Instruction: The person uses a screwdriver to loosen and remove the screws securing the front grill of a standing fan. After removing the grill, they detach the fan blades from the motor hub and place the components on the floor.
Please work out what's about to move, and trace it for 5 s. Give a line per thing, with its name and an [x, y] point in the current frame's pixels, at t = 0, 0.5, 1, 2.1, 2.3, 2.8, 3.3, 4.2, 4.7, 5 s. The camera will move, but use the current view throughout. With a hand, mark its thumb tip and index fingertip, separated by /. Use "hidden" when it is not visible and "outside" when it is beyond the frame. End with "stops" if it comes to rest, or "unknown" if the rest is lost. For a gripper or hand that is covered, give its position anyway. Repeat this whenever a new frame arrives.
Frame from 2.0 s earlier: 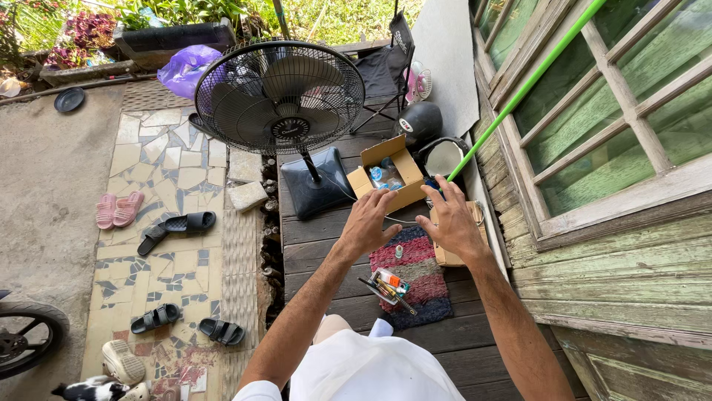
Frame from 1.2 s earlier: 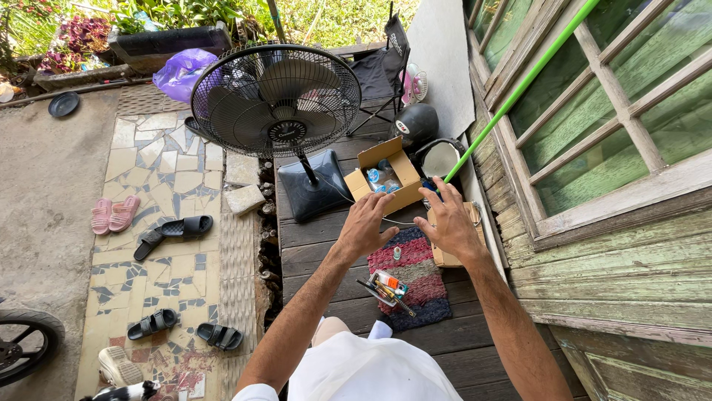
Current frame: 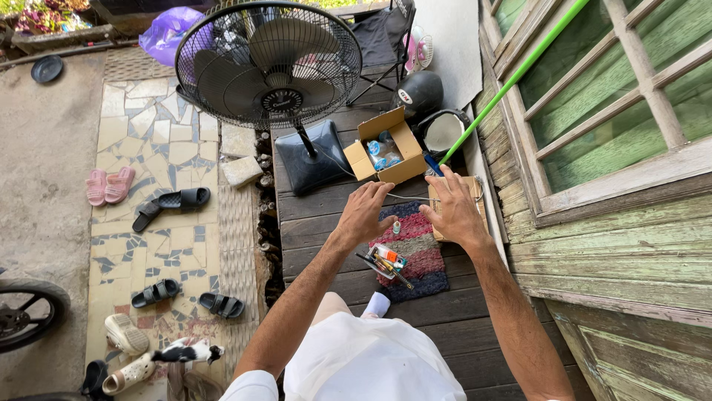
small plastic tub of tools: [386, 263] [386, 263] [386, 263] [386, 263] [386, 263] [381, 284] [349, 283] [320, 247] [319, 240] [326, 239]
left hand: [394, 222]/[390, 185] [388, 249]/[386, 215] [391, 266]/[392, 239] [381, 282]/[389, 271] [380, 285]/[389, 270] [379, 290]/[391, 282] [350, 274]/[363, 267] [314, 236]/[317, 228] [311, 238]/[308, 232] [317, 223]/[314, 221]
right hand: [421, 211]/[429, 178] [416, 234]/[423, 204] [417, 254]/[421, 228] [400, 285]/[401, 268] [396, 286]/[396, 271] [391, 285]/[393, 283] [363, 269]/[367, 273] [323, 232]/[323, 231] [325, 226]/[324, 222] [327, 226]/[325, 221]

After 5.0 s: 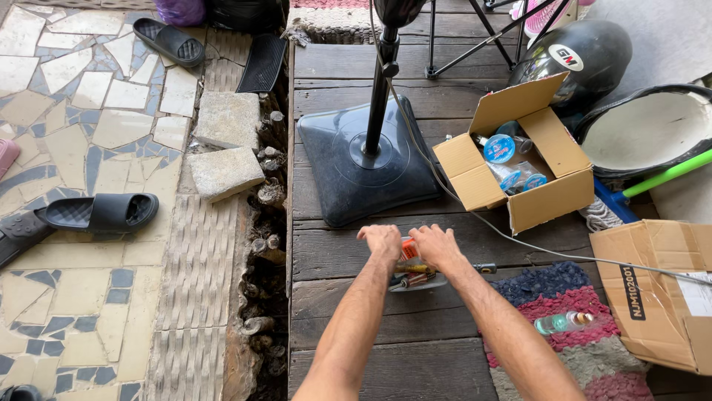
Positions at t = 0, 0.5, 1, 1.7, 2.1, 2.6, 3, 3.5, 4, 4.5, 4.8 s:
screwdriver with brown and black handle: hidden hidden hidden [401, 278] [404, 273] [407, 267] [411, 261] [420, 208] [440, 192] [450, 197] [435, 203]
metal screwdriver shaft: hidden hidden hidden hidden hidden hidden [407, 228] [435, 159] [474, 146] [494, 149] [528, 120]
left hand: [393, 237]/[385, 234] [449, 236]/[441, 230] [421, 250]/[425, 245] [378, 292]/[378, 283] [381, 290]/[379, 289] [402, 277]/[391, 276] [413, 239]/[402, 238] [426, 204]/[411, 189] [449, 189]/[448, 187] [465, 188]/[436, 225] [461, 192]/[444, 220]
right hand: [417, 243]/[412, 233] [464, 238]/[463, 233] [453, 253]/[444, 242] [416, 271]/[406, 261] [408, 288]/[398, 278] [401, 280]/[402, 277] [405, 250]/[399, 248] [427, 185]/[428, 181] [459, 168]/[453, 171] [480, 166]/[472, 169] [525, 132]/[505, 133]

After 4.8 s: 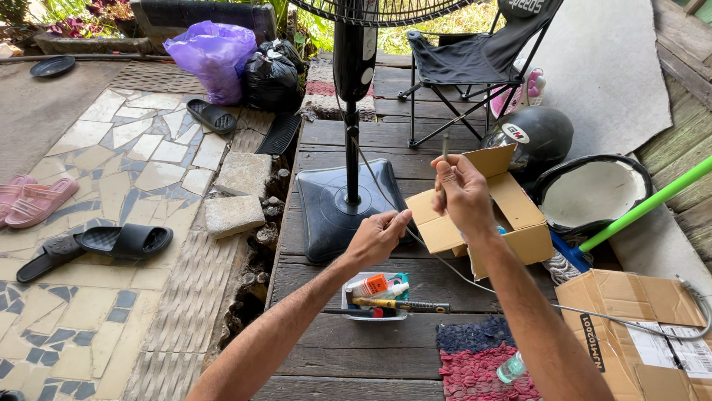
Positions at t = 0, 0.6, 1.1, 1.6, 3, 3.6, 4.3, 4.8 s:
screwdriver with brown and black handle: [389, 223] [395, 203] [400, 208] [402, 211] [395, 213] [400, 217] [441, 152] [515, 120]
metal screwdriver shaft: [445, 156] [446, 193] [440, 182] [441, 178] [441, 191] [437, 206] [457, 123] [484, 85]
left hand: [407, 213]/[398, 239] [409, 208]/[393, 216] [418, 218]/[402, 221] [420, 222]/[403, 225] [414, 216]/[394, 231] [420, 220]/[396, 225] [454, 148]/[456, 153] [509, 90]/[517, 91]
right hand: [441, 163]/[433, 166] [445, 203]/[441, 189] [441, 194]/[437, 182] [443, 179]/[440, 172] [434, 198]/[433, 192] [425, 216]/[426, 210] [461, 174]/[457, 158] [536, 125]/[523, 123]

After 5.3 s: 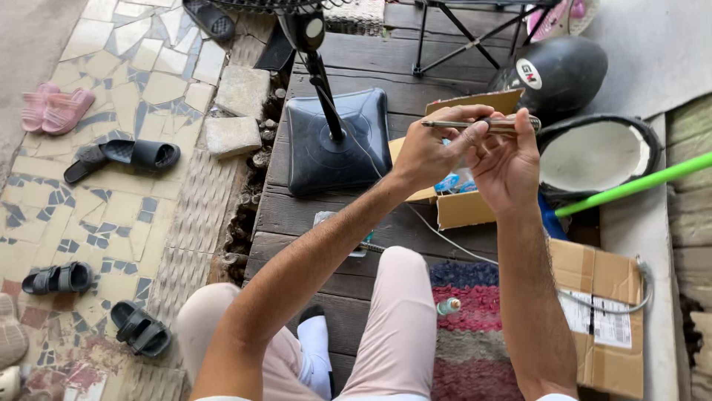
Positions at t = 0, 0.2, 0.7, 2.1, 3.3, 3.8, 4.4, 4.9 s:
screwdriver with brown and black handle: [503, 125] [504, 132] [510, 108] outside outside outside outside outside
metal screwdriver shaft: [447, 124] [452, 125] [439, 98] outside outside outside outside outside
left hand: [484, 132]/[490, 112] [479, 140]/[482, 119] [460, 109]/[468, 98] [389, 13]/[405, 5] [388, 15]/[402, 7] [387, 20]/[403, 13] [390, 21]/[407, 10] [390, 23]/[406, 18]
right hand: [530, 115]/[499, 118] [532, 123]/[502, 127] [543, 106]/[518, 102] outside outside outside outside outside

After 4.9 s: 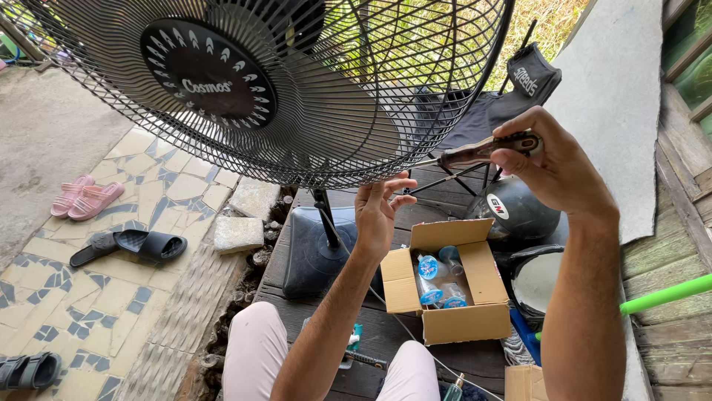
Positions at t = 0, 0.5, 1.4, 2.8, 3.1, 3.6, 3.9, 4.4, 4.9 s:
screwdriver with brown and black handle: [484, 151] [488, 149] [491, 148] [490, 147] [492, 149] [495, 143] [497, 146] [498, 147] [502, 143]
metal screwdriver shaft: [422, 164] [425, 163] [428, 160] [426, 162] [426, 160] [429, 159] [431, 161] stops
left hand: [378, 179]/[392, 177] [381, 179]/[396, 177] [384, 177]/[396, 172] [383, 176]/[399, 172] [382, 175]/[397, 173] [385, 176]/[400, 175] [388, 176]/[404, 174] [388, 176]/[406, 174] [392, 176]/[410, 174]
right hand: [497, 159]/[500, 140] [499, 134]/[511, 114] [501, 143]/[516, 125] [496, 141]/[510, 129] [500, 156]/[512, 127] [506, 146]/[517, 122] [507, 138]/[510, 132] [514, 157]/[520, 127] [508, 138]/[539, 110]

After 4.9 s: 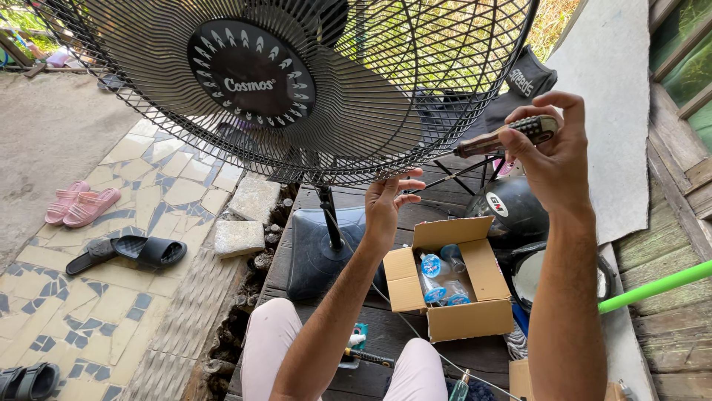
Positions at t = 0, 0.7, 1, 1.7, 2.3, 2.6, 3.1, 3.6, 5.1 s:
screwdriver with brown and black handle: [503, 138] [511, 126] [514, 122] [515, 126] [512, 126] [515, 137] stops
metal screwdriver shaft: [438, 155] [451, 143] [454, 137] [452, 144] [450, 146] [452, 151] stops
right hand: [508, 132]/[537, 106] [533, 139]/[575, 99] [534, 130]/[568, 98] [532, 133]/[570, 101] [526, 135]/[569, 102] [525, 139]/[569, 113] [522, 132]/[559, 103] [521, 132]/[562, 107] [512, 146]/[570, 113]

